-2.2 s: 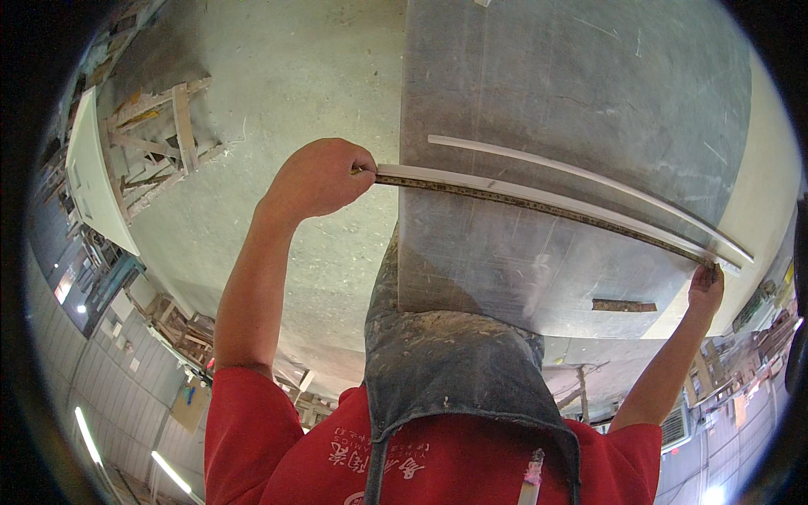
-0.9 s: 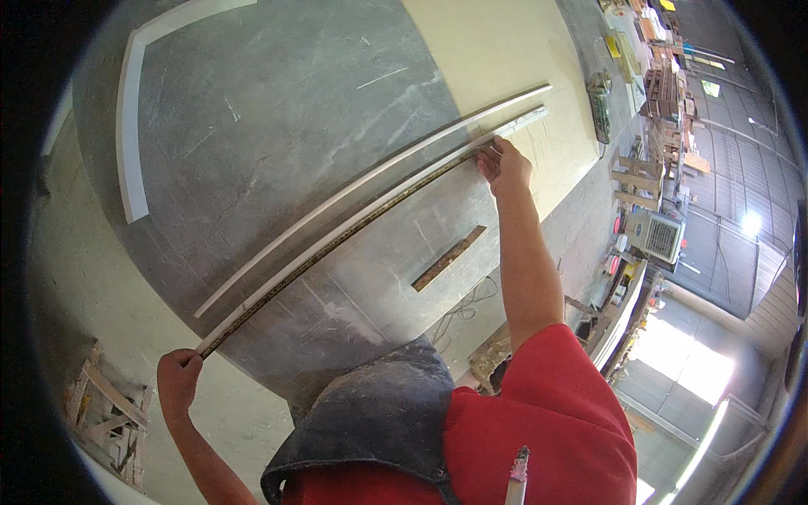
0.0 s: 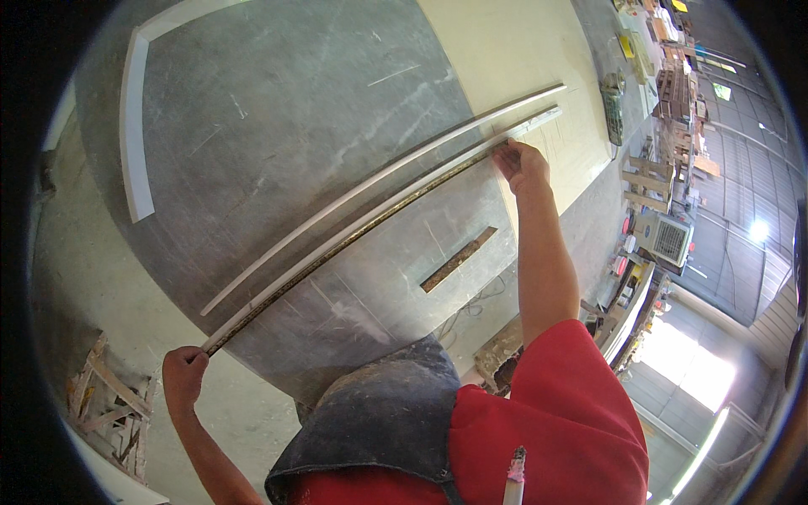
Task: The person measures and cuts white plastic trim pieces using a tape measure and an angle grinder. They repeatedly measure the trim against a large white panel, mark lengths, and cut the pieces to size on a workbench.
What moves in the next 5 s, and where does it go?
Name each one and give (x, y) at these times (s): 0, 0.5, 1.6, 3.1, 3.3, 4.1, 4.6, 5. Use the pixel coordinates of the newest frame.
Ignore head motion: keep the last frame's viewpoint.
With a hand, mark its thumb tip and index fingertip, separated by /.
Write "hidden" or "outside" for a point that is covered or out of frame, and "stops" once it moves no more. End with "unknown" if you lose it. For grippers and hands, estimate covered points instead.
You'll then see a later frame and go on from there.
yellow tape measure: (347, 239) (354, 241) (328, 331) (314, 328) (314, 328) (314, 328) (312, 319) (384, 410)
paired long white trim strips: (371, 213) (371, 213) (371, 213) (341, 169) (341, 170) (346, 184) (354, 186) (354, 186)
left hand: (201, 359)/(200, 361) (205, 361)/(201, 357) (339, 338)/(320, 314) (215, 305)/(197, 305) (216, 304)/(198, 302) (211, 310)/(197, 306) (297, 308)/(267, 305) (383, 413)/(371, 393)
right hand: (511, 140)/(507, 143) (517, 145)/(514, 148) (398, 308)/(393, 304) (506, 227)/(498, 219) (503, 218)/(496, 211) (509, 251)/(506, 246) (506, 281)/(502, 276) (419, 413)/(415, 389)

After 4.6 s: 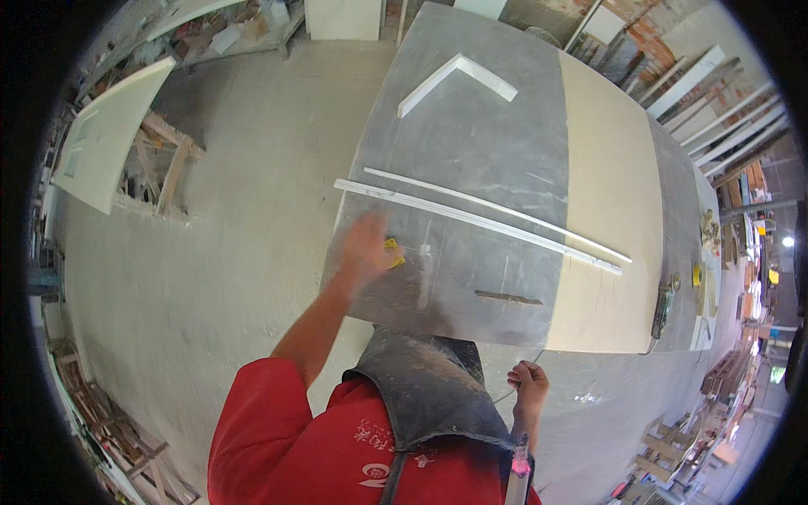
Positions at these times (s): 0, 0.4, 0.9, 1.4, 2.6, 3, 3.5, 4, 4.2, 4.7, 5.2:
yellow tape measure: (394, 251) (365, 348) (169, 351) (90, 250) (87, 168) (73, 168) (76, 168) (80, 169) (83, 170) (89, 169) (64, 203)
left hand: (390, 242)/(383, 217) (365, 344)/(372, 327) (162, 348)/(164, 348) (64, 351)/(64, 347) (67, 179)/(67, 174) (72, 172)/(73, 164) (73, 172)/(74, 165) (73, 171)/(73, 164) (73, 172)/(74, 164) (73, 172)/(74, 165) (64, 157)/(64, 154)
right hand: (521, 365)/(520, 363) (380, 385)/(405, 354) (170, 357)/(163, 334) (122, 241)/(127, 238) (90, 163)/(92, 164) (88, 166)/(89, 169) (87, 166)/(89, 168) (86, 163)/(88, 163) (85, 164)/(87, 163) (86, 165)/(87, 164) (65, 193)/(67, 194)

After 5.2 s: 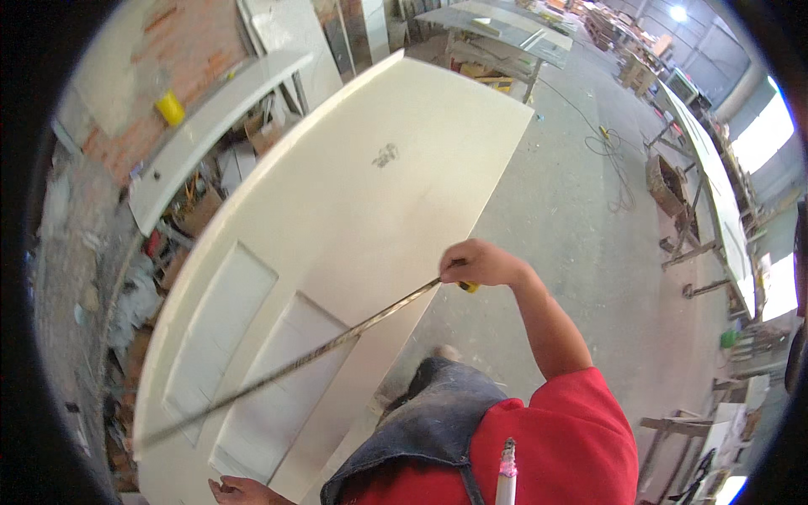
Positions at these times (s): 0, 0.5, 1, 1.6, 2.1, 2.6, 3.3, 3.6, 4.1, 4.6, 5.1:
yellow tape measure: (468, 283) (579, 266) (604, 238) (609, 136) (591, 90) (563, 57) (560, 47) (558, 46) (552, 32) (548, 43) (546, 47)
left hand: (218, 475)/(207, 478) (362, 268)/(350, 253) (535, 129)/(535, 121) (575, 85)/(574, 81) (550, 62)/(547, 60) (540, 50)/(536, 48) (557, 43)/(554, 45) (551, 46)/(550, 49) (514, 72)/(512, 76) (504, 85)/(501, 94) (503, 86)/(500, 96)
right hand: (444, 277)/(445, 275) (584, 243)/(576, 240) (605, 217)/(600, 222) (607, 124)/(606, 128) (585, 81)/(588, 84) (563, 55)/(562, 52) (558, 43)/(552, 44) (556, 46)/(552, 47) (548, 40)/(548, 41) (543, 39)/(543, 41) (541, 40)/(540, 41)

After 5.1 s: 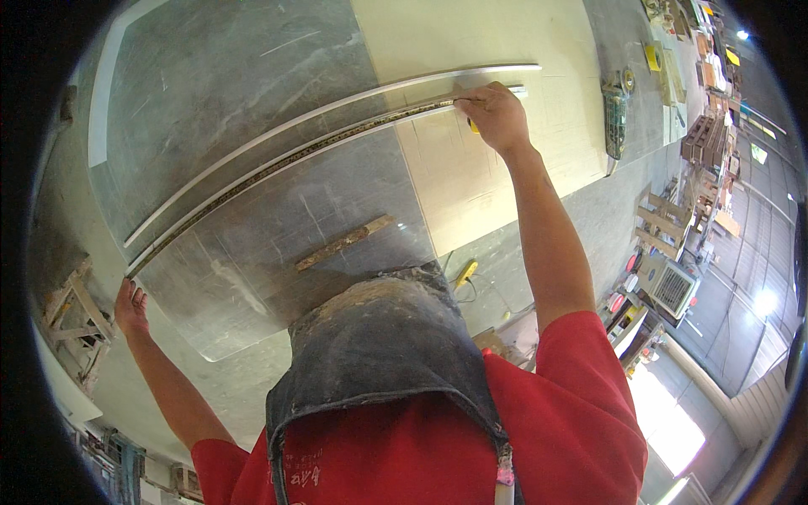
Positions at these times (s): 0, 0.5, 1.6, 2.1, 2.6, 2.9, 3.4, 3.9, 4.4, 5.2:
yellow tape measure: (475, 125) (471, 125) (451, 183) (492, 233) (397, 206) (389, 147) (387, 39) (392, 32) stops
paired long white trim strips: (309, 150) (309, 150) (309, 150) (309, 150) (309, 150) (269, 168) (286, 166) (304, 158) (316, 178) (386, 171)
left hand: (122, 280)/(126, 277) (122, 282)/(126, 278) (112, 335)/(114, 330) (137, 290)/(131, 282) (137, 279)/(134, 268) (145, 270)/(143, 261) (140, 279)/(136, 272) (137, 279)/(134, 272) (138, 277)/(134, 271) (377, 195)/(374, 171)
right hand: (462, 102)/(463, 99) (460, 103)/(461, 98) (430, 167)/(430, 168) (476, 206)/(473, 202) (383, 183)/(380, 176) (385, 120)/(382, 102) (383, 36)/(394, 19) (453, 119)/(450, 99) (455, 148)/(457, 138) (590, 140)/(614, 137)

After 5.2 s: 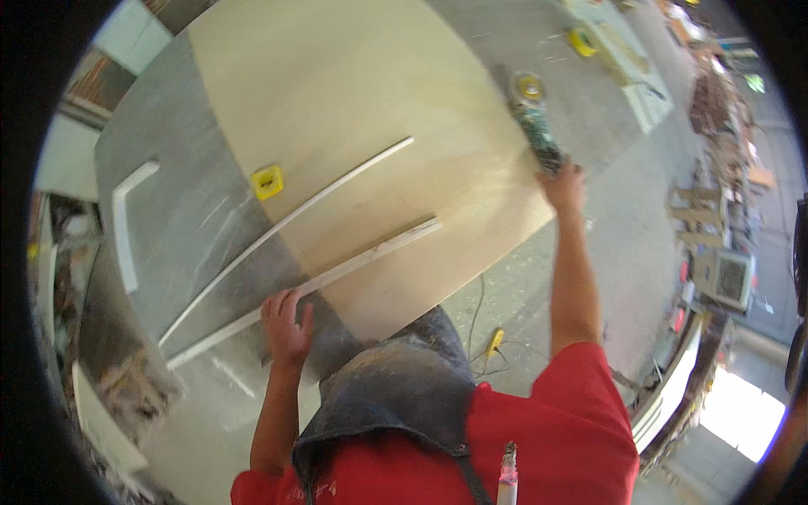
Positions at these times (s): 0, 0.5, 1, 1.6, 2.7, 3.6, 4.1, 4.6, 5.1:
green angle grinder: (535, 124) (534, 129) (513, 136) (384, 325) (350, 328) (351, 328) (352, 327) (349, 325) (349, 318)
left hand: (308, 305)/(298, 288) (340, 287)/(329, 267) (340, 283)/(336, 268) (346, 278)/(341, 265) stops
right hand: (538, 175)/(567, 157) (543, 183)/(554, 169) (535, 143)/(515, 142) (441, 285)/(432, 285) (388, 294)/(396, 284) (388, 294)/(397, 283) (388, 293)/(396, 282) (384, 291)/(393, 281) (382, 285)/(391, 279)

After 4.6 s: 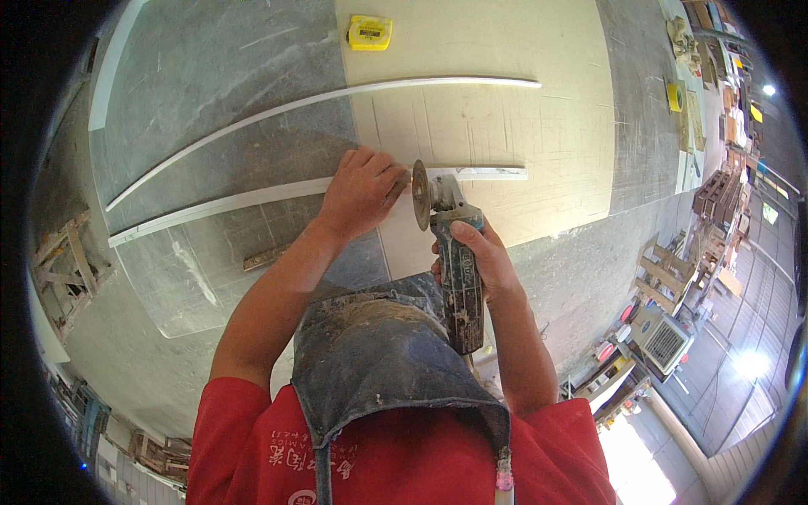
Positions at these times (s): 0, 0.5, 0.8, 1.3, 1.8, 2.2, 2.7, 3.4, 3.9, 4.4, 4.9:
paired long white trim strips: (311, 187) (310, 188) (311, 188) (312, 188) (312, 188) (312, 187) (291, 190) (290, 242) (299, 254) (288, 257) (301, 262)
green angle grinder: (456, 259) (457, 252) (456, 251) (454, 247) (454, 246) (452, 245) (459, 251) (460, 347) (427, 356) (406, 356) (402, 350)
left hand: (399, 186)/(401, 173) (400, 188)/(401, 174) (399, 188)/(401, 174) (394, 190)/(400, 173) (392, 188)/(400, 173) (391, 189)/(398, 173) (387, 188)/(394, 171) (404, 252)/(413, 239) (394, 268)/(407, 258) (379, 272)/(393, 261) (379, 272)/(394, 263)
right hand: (454, 223)/(452, 213) (456, 216)/(450, 210) (456, 211)/(448, 209) (454, 208)/(445, 203) (452, 206)/(443, 201) (449, 206)/(441, 201) (462, 214)/(451, 203) (486, 326)/(459, 317) (446, 338)/(428, 327) (422, 339)/(412, 320) (415, 332)/(406, 312)

